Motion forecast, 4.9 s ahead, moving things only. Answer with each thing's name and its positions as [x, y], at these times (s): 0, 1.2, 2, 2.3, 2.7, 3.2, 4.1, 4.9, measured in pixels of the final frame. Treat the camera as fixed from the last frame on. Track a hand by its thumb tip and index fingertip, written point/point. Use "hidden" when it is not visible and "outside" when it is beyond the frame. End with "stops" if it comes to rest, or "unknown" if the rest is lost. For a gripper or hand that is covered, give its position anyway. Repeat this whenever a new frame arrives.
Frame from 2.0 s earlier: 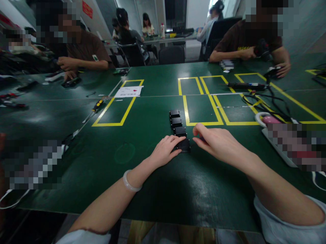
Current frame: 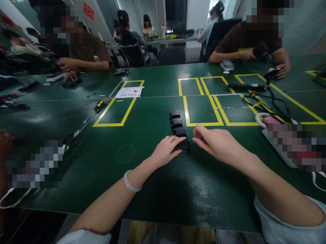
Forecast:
right hand: [194, 140]/[197, 137] [196, 140]/[196, 138] [195, 139]/[196, 137] [194, 140]/[196, 137] [196, 139]/[197, 137] [192, 139]/[195, 137] [190, 134]/[192, 134] [195, 137]/[197, 137]

